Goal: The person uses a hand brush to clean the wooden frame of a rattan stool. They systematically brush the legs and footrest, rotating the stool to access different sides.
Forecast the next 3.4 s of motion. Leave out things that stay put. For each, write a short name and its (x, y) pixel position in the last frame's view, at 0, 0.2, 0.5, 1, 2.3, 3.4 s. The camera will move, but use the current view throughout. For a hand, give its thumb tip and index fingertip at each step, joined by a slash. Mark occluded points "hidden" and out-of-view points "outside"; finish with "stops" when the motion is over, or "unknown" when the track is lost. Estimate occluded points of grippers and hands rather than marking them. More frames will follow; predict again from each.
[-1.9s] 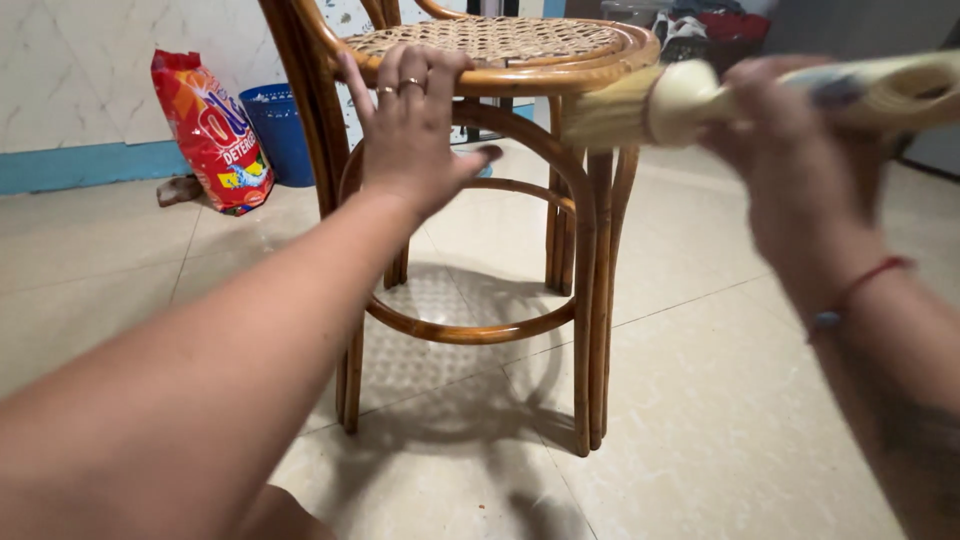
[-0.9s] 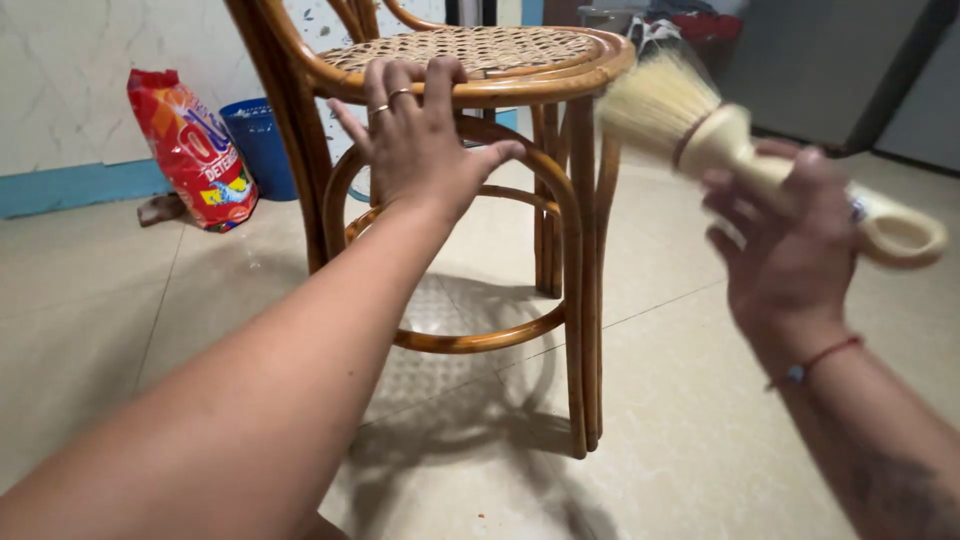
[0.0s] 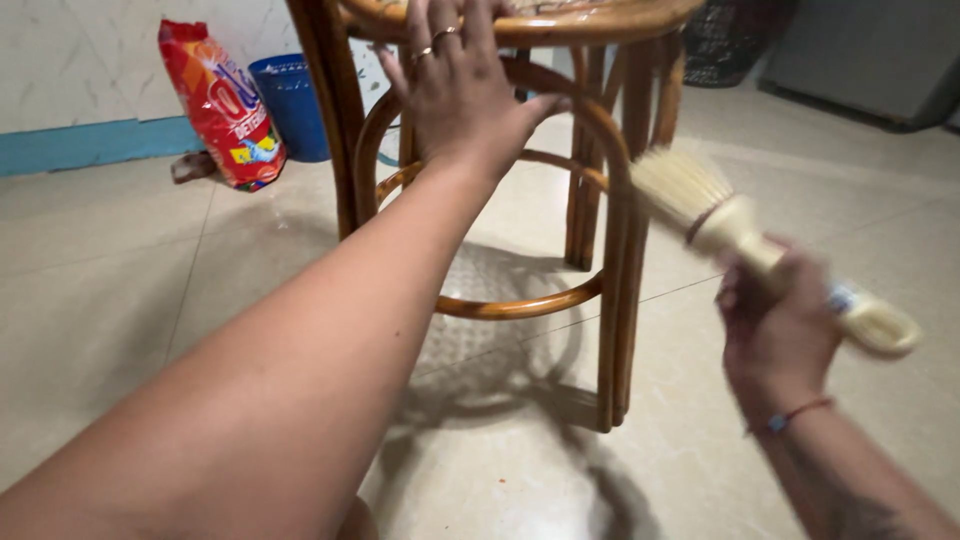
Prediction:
cream hand brush: (761, 258) (695, 396) (770, 301) (704, 414) (817, 228) (788, 259)
left hand: (569, 105)/outside (564, 101)/outside (566, 100)/(474, 1) (557, 102)/outside (613, 139)/outside (621, 140)/outside
right hand: (786, 255)/(761, 242) (705, 383)/(687, 380) (809, 308)/(784, 288) (709, 401)/(699, 400) (872, 249)/(833, 236) (829, 276)/(798, 263)

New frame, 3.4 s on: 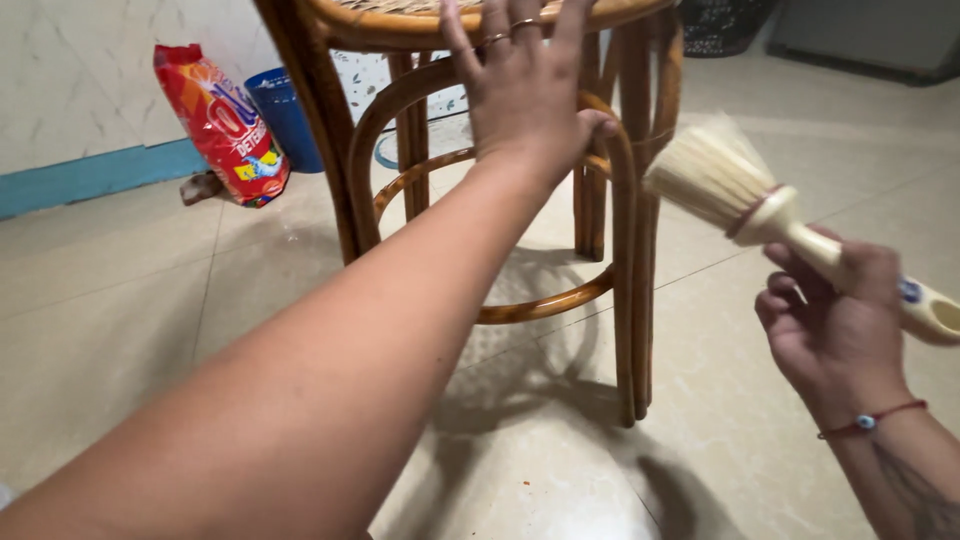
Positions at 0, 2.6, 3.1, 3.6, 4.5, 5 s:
cream hand brush: (799, 237) (753, 331) (783, 300) (742, 385) (755, 282) (695, 252)
rattan stool with woven seat: (492, 172) hidden (490, 178) hidden hidden (543, 169)
right hand: (844, 251)/(810, 240) (786, 348)/(749, 328) (827, 327)/(792, 305) (761, 383)/(742, 378) (753, 267)/(744, 274) (666, 277)/(687, 256)

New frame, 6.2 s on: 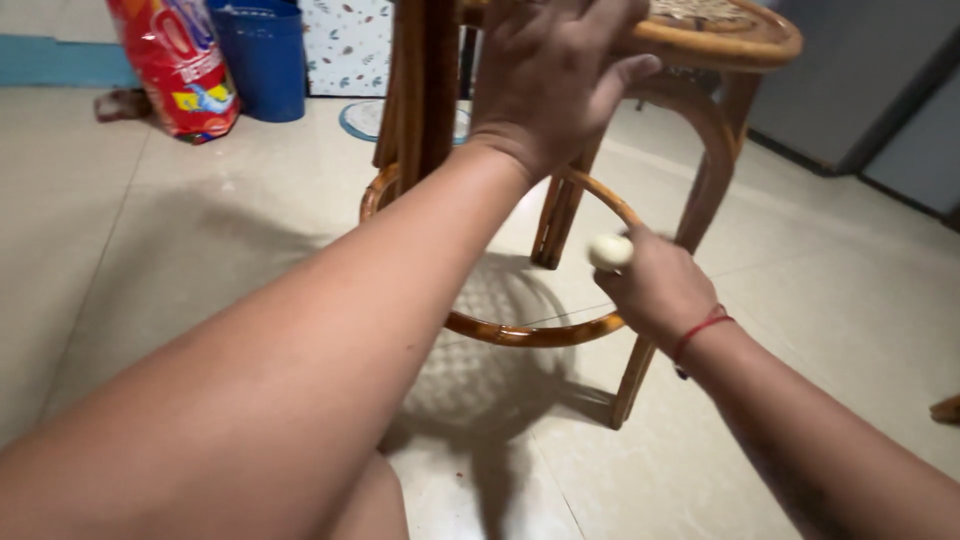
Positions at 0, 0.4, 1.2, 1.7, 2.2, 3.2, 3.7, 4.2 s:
cream hand brush: (610, 253) (623, 268) (632, 285) (641, 270) (639, 265) (603, 275) (631, 250) (612, 272)
rattan stool with woven seat: (547, 183) (551, 179) (555, 173) (558, 166) (532, 173) stops
left hand: (659, 59)/(639, 9) (655, 53)/(631, 6) (660, 46)/(632, 1) (637, 55)/outside (544, 353)/(519, 303) (518, 334)/(519, 314) stops
right hand: (592, 271)/(617, 251) (593, 274)/(616, 256) (589, 277)/(617, 270) (596, 267)/(619, 267) (596, 273)/(615, 273) (551, 280)/(580, 278) (588, 247)/(610, 249) (569, 272)/(600, 270)

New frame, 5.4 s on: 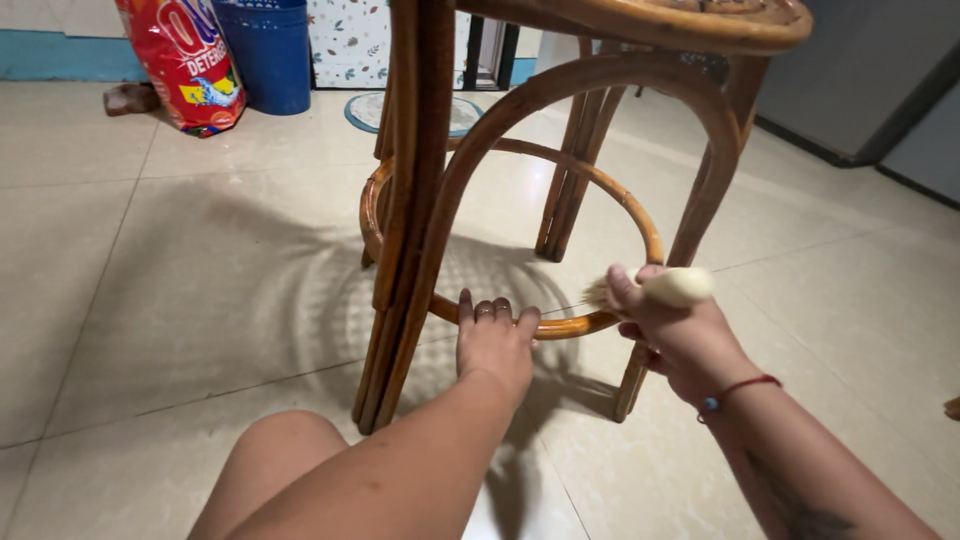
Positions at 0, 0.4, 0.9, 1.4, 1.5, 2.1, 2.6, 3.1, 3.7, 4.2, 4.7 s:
cream hand brush: (655, 288) (660, 296) (675, 297) (686, 248) (685, 262) (661, 225) (644, 233) (627, 248) (643, 236) (630, 270) (643, 237)
left hand: (528, 341)/(523, 313) (526, 349)/(524, 312) (544, 348)/(522, 313) (547, 352)/(528, 309) (547, 351)/(529, 308) (539, 369)/(527, 305) (514, 374)/(531, 303) stops
right hand: (612, 263)/(627, 287) (625, 278)/(637, 298) (653, 277)/(662, 301) (648, 240)/(653, 261) (634, 248)/(649, 263) (605, 228)/(628, 234) (609, 231)/(629, 228) (597, 239)/(623, 237) (597, 239)/(621, 241) (597, 261)/(607, 261) (614, 239)/(625, 232)

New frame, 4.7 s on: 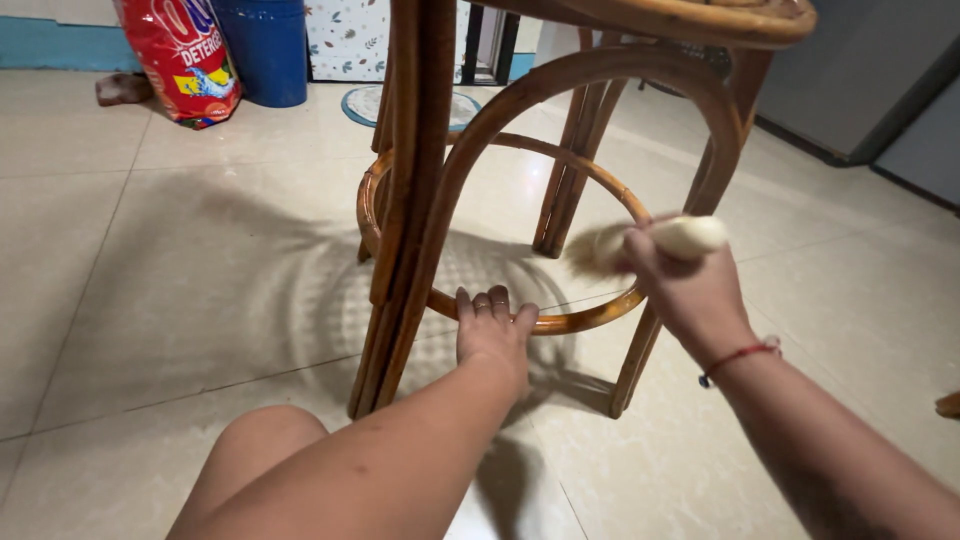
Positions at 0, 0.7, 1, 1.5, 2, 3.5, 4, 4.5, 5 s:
cream hand brush: (648, 241) (634, 239) (637, 251) (645, 241) (635, 294) (641, 256) (634, 248) (632, 246) (641, 237)
right hand: (619, 243)/(630, 236) (595, 257)/(620, 242) (599, 263)/(625, 243) (590, 245)/(619, 235) (580, 292)/(618, 285) (597, 264)/(607, 259) (603, 268)/(611, 246) (609, 262)/(617, 237) (601, 260)/(611, 241)

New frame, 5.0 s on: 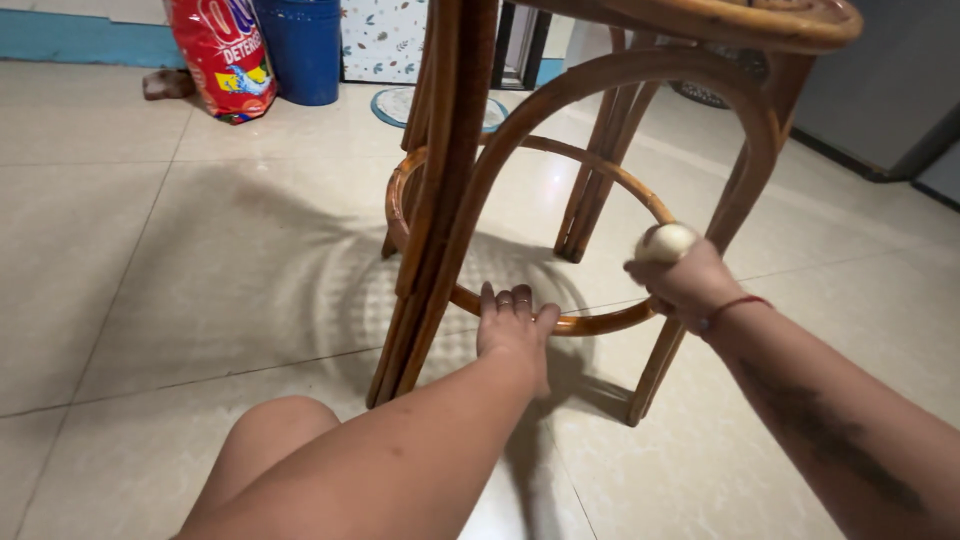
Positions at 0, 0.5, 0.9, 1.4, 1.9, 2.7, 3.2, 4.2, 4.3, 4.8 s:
cream hand brush: (665, 245) (665, 241) (656, 259) (725, 230) (761, 184) (786, 265) (639, 344) (863, 305) (891, 234) (834, 289)
rattan stool with woven seat: (573, 174) (565, 174) (565, 176) (567, 175) (554, 159) (580, 199) (560, 216) (526, 173) (520, 178) (516, 173)
left hand: (538, 392)/(543, 300) (541, 388)/(546, 301) (542, 392)/(546, 303) (539, 390)/(539, 301) (572, 345)/(532, 287) (482, 297)/(485, 277) (403, 274)/(374, 270) (636, 304)/(586, 343) (636, 305)/(583, 345) (630, 297)/(574, 333)
right hand: (623, 267)/(634, 248) (620, 263)/(635, 239) (622, 281)/(634, 258) (722, 201)/(720, 215) (786, 111)/(780, 109) (759, 157)/(757, 158) (594, 288)/(596, 293) (914, 306)/(891, 309) (938, 267)/(895, 273) (865, 306)/(844, 307)

